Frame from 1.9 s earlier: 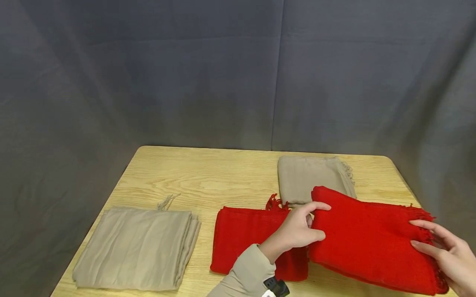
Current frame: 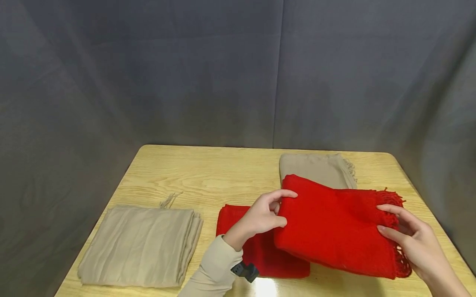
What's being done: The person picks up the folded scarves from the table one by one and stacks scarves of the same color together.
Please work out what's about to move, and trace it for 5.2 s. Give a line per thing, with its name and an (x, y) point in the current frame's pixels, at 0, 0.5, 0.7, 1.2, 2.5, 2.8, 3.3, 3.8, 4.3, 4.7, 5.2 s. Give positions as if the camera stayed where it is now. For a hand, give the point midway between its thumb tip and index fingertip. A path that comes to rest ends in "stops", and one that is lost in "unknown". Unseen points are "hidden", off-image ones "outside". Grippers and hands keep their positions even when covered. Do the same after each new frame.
red fringed scarf: (340, 229) (325, 224) (320, 222) (306, 224) (267, 230) (265, 232) (263, 237) stops
red fringed scarf: (263, 245) (263, 245) (263, 245) (263, 245) (263, 245) (263, 245) (263, 245) (263, 245) (263, 245) (263, 245) (259, 266)
left hand: (289, 205) (276, 204) (273, 206) (260, 208) (231, 218) (229, 221) (229, 227) (229, 232) (230, 223) stops
right hand: (367, 212) (354, 208) (349, 208) (337, 209) (298, 215) (293, 218) (291, 222) (292, 223) (295, 219) (294, 219) (288, 222)

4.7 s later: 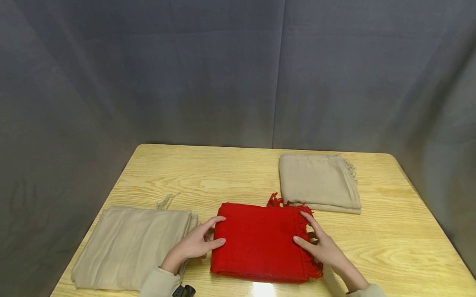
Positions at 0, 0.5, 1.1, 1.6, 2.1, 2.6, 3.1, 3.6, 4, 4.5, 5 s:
red fringed scarf: (262, 239) (263, 240) (261, 239) (261, 237) (259, 233) (258, 229) (256, 221) (253, 212) (251, 206) (249, 195) (246, 184)
red fringed scarf: (259, 277) (260, 278) (259, 277) (259, 277) (257, 273) (256, 268) (254, 260) (251, 250) (250, 244) (247, 230) (245, 218)
left hand: (228, 224) (230, 224) (230, 221) (230, 220) (227, 215) (226, 211) (224, 203) (220, 195) (218, 189) (216, 178) (214, 169)
right hand: (294, 221) (288, 224) (288, 226) (289, 228) (288, 225) (288, 220) (286, 211) (284, 202) (282, 196) (279, 186) (276, 175)

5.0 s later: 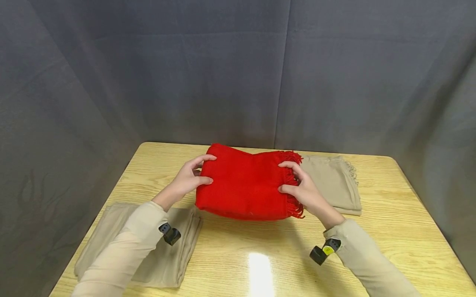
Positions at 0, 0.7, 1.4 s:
red fringed scarf: (246, 217) (244, 207) hidden

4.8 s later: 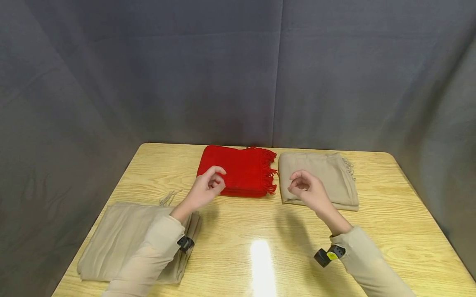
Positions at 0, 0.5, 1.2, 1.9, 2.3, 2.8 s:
left hand: (227, 178) (231, 180) (238, 178) (255, 168) (265, 166) unknown
right hand: (288, 182) (295, 189) (300, 189) (310, 185) (314, 178) unknown

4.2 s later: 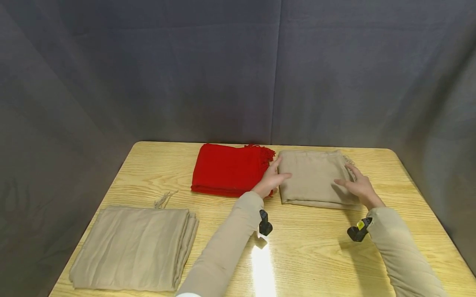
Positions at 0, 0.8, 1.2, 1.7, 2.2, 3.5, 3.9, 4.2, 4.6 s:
beige fringed scarf: (317, 178) (317, 179) (318, 183) (320, 188) (322, 196) (322, 197) (325, 197) (326, 196) hidden
left hand: (285, 164) (289, 170) (289, 172) (287, 180) (290, 187) (291, 185) stops
right hand: (335, 170) (339, 174) (341, 176) (343, 182) (344, 189) (340, 185) (343, 184) (346, 182) unknown

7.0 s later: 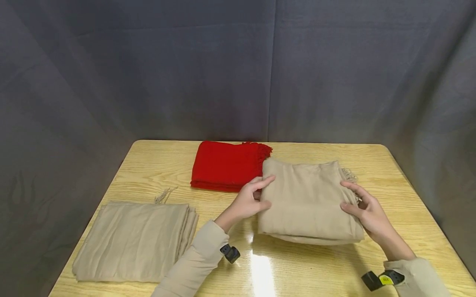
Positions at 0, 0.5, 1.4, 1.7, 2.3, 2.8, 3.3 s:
beige fringed scarf: (309, 202) (303, 208) (294, 222) (289, 228) (282, 234) (279, 236) (279, 238)
left hand: (272, 187) (267, 194) (256, 209) (253, 214) (248, 219) (244, 220) (234, 216)
right hand: (334, 190) (331, 197) (323, 210) (318, 215) (311, 222) (313, 226) (323, 216)

